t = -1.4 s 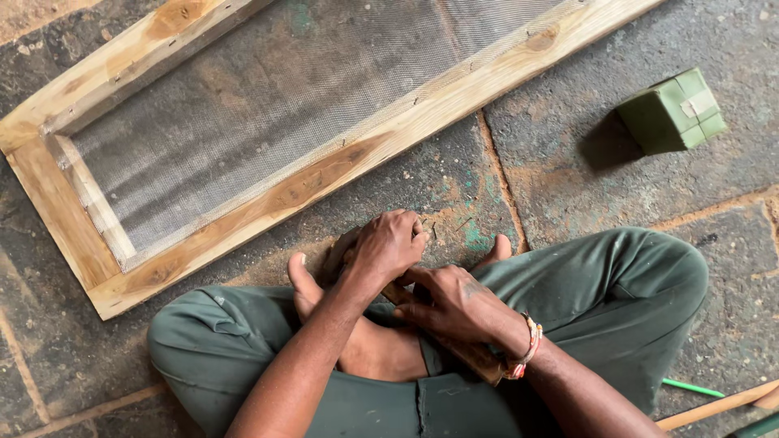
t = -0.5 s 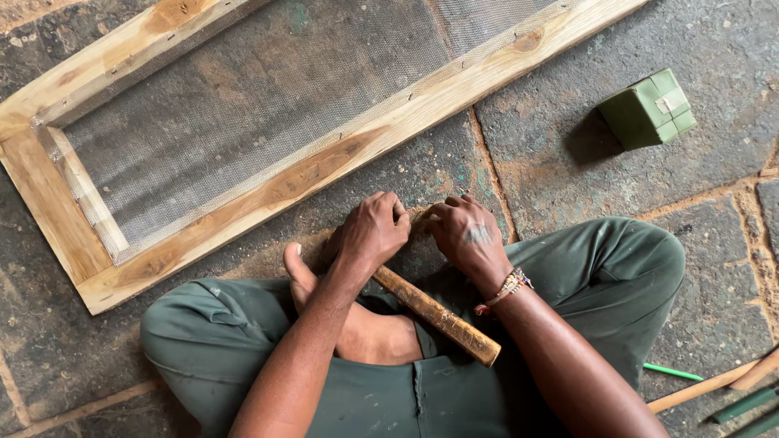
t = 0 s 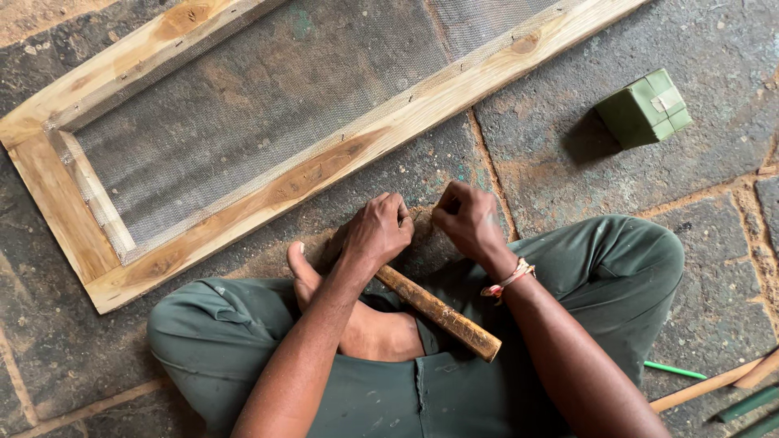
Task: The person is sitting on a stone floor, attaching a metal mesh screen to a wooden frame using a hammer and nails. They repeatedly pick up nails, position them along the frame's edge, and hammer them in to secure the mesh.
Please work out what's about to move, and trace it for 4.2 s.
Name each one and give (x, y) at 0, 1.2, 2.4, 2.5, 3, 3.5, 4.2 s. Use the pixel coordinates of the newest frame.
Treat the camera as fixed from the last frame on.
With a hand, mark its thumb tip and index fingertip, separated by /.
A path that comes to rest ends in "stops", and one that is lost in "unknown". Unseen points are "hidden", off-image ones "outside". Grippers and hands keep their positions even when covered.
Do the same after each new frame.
few gathered loose nails: (426, 214) (434, 210) (455, 207) (456, 206) (452, 206) (443, 207) (461, 206)
left hand: (404, 221)/(399, 219) (416, 219)/(419, 210) (419, 214)/(419, 216) (416, 212)/(419, 215) (442, 210)/(445, 201) (418, 221)/(423, 223) (426, 218)/(427, 224)
right hand: (438, 211)/(442, 210) (454, 203)/(447, 200) (470, 193)/(466, 190) (469, 194)/(464, 192) (462, 194)/(448, 204) (445, 209)/(446, 204) (471, 191)/(468, 188)

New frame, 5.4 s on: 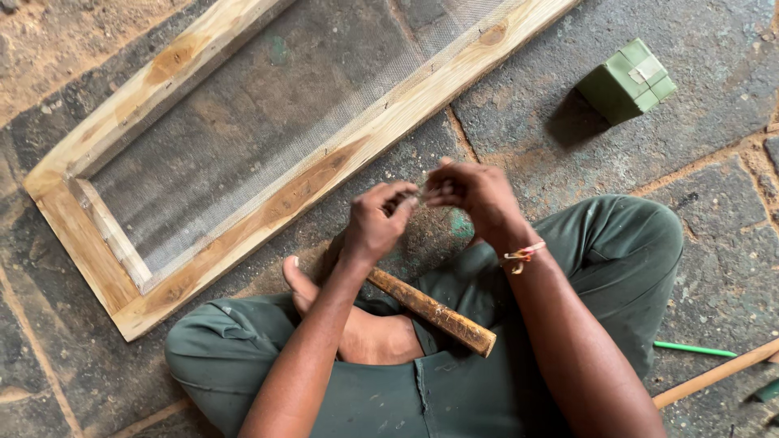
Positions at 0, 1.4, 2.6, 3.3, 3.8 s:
few gathered loose nails: (421, 195) (432, 178) (771, 197) hidden hidden
left hand: (412, 202)/(417, 194) (414, 188)/(409, 153) unknown
right hand: (447, 161)/(433, 177) (464, 159)/(441, 165) (774, 185)/(776, 176) (753, 230)/(749, 227) (731, 278)/(740, 275)

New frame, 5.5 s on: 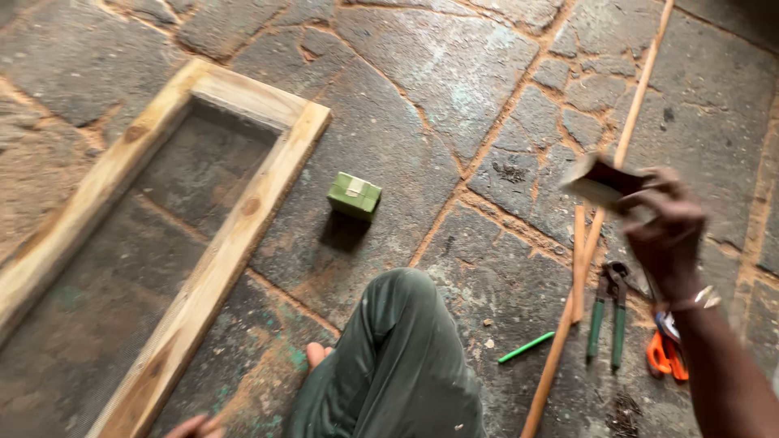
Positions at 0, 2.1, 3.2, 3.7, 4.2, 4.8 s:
open beige cardboard box: (605, 185) (274, 384) (310, 283) (312, 279) (321, 272) (323, 271)
left hand: (256, 412)/(223, 387) (318, 400)/(260, 355) (299, 354)/(250, 343) (292, 355)/(247, 345) stops

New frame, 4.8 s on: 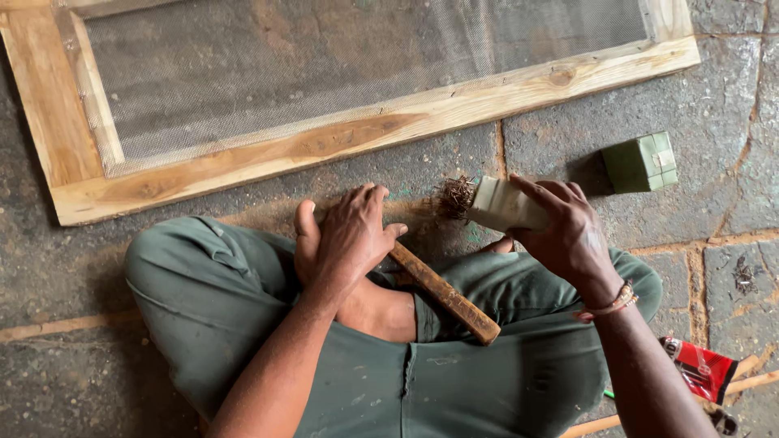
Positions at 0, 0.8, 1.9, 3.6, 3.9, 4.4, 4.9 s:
open beige cardboard box: (510, 207) (523, 206) (541, 194) (672, 233) stops
single small nail: hidden hidden hidden (294, 113) (321, 130) (343, 145) (353, 145)
left hand: (403, 228)/(380, 189) (399, 227)/(377, 188) (389, 222)/(367, 184) (308, 112)/(306, 109) (324, 131)/(326, 128) (339, 149)/(343, 137) (343, 144)/(347, 134)
right hand: (515, 233)/(514, 176) (519, 237)/(531, 177) (533, 224)/(568, 170) unknown

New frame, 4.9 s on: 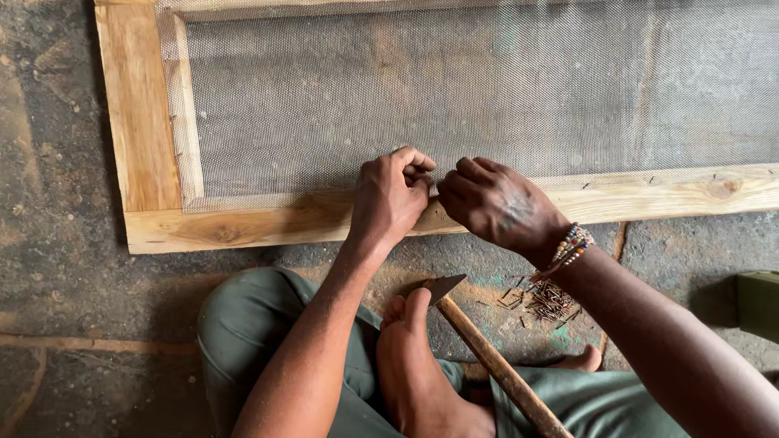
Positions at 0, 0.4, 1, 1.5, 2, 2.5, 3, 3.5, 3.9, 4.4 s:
wooden-handled hammer: (503, 371) (503, 371) (503, 371) (503, 371) (503, 371) (515, 320) (514, 243) (525, 249) (536, 243) (539, 235)
single small nail: (432, 181) (435, 182) (432, 182) (432, 182) (430, 182) (428, 169) (433, 169) (436, 167) (437, 166) (447, 168)
left hand: (421, 178)/(428, 167) (425, 176)/(431, 166) (422, 182)/(427, 173) (421, 182)/(422, 175) (426, 184)/(420, 183) (427, 168)/(418, 169) (423, 170)/(423, 166) (425, 173)/(427, 164) (419, 164)/(422, 152) (392, 145)/(380, 117)
right hand: (452, 202)/(448, 194) (449, 196)/(449, 190) (441, 202)/(447, 192) (441, 199)/(450, 199) (453, 232)/(449, 217) (498, 325)/(500, 305) (496, 232)/(498, 192) (502, 236)/(498, 195) (513, 230)/(509, 190) (519, 225)/(509, 183)

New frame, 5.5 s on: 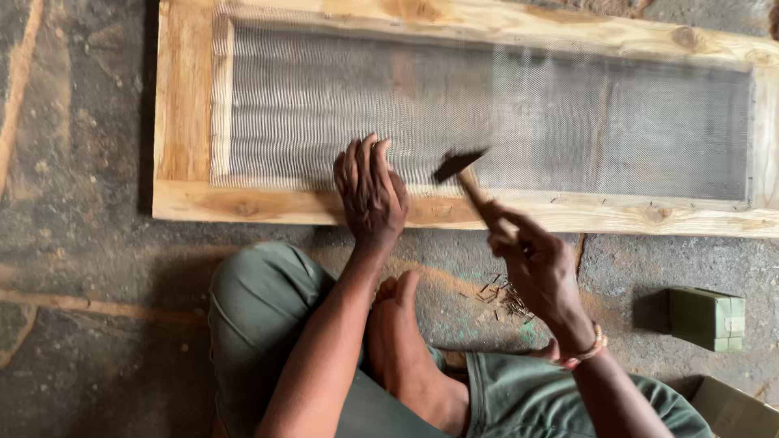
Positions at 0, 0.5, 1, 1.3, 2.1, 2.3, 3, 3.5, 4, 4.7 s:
wooden-handled hammer: (503, 229) (499, 235) (489, 242) (485, 254) (566, 280) (564, 281) (566, 282) (570, 284) (568, 281) (468, 347)
left hand: (386, 166)/(381, 140) (384, 168)/(381, 142) (383, 169)/(380, 142) (380, 167)/(378, 142) (388, 268)/(393, 275) (390, 276)/(395, 274) (424, 258)/(427, 254) (438, 243)/(452, 247) (458, 257)/(457, 260) (351, 171)/(349, 163)
right hand: (495, 237)/(492, 209) (483, 246)/(482, 218) (478, 250)/(476, 223) (472, 251)/(469, 222) (544, 271)/(559, 241) (541, 270)/(555, 240) (543, 268)/(556, 241) (546, 270)/(559, 242) (548, 268)/(563, 241) (453, 330)/(454, 300)

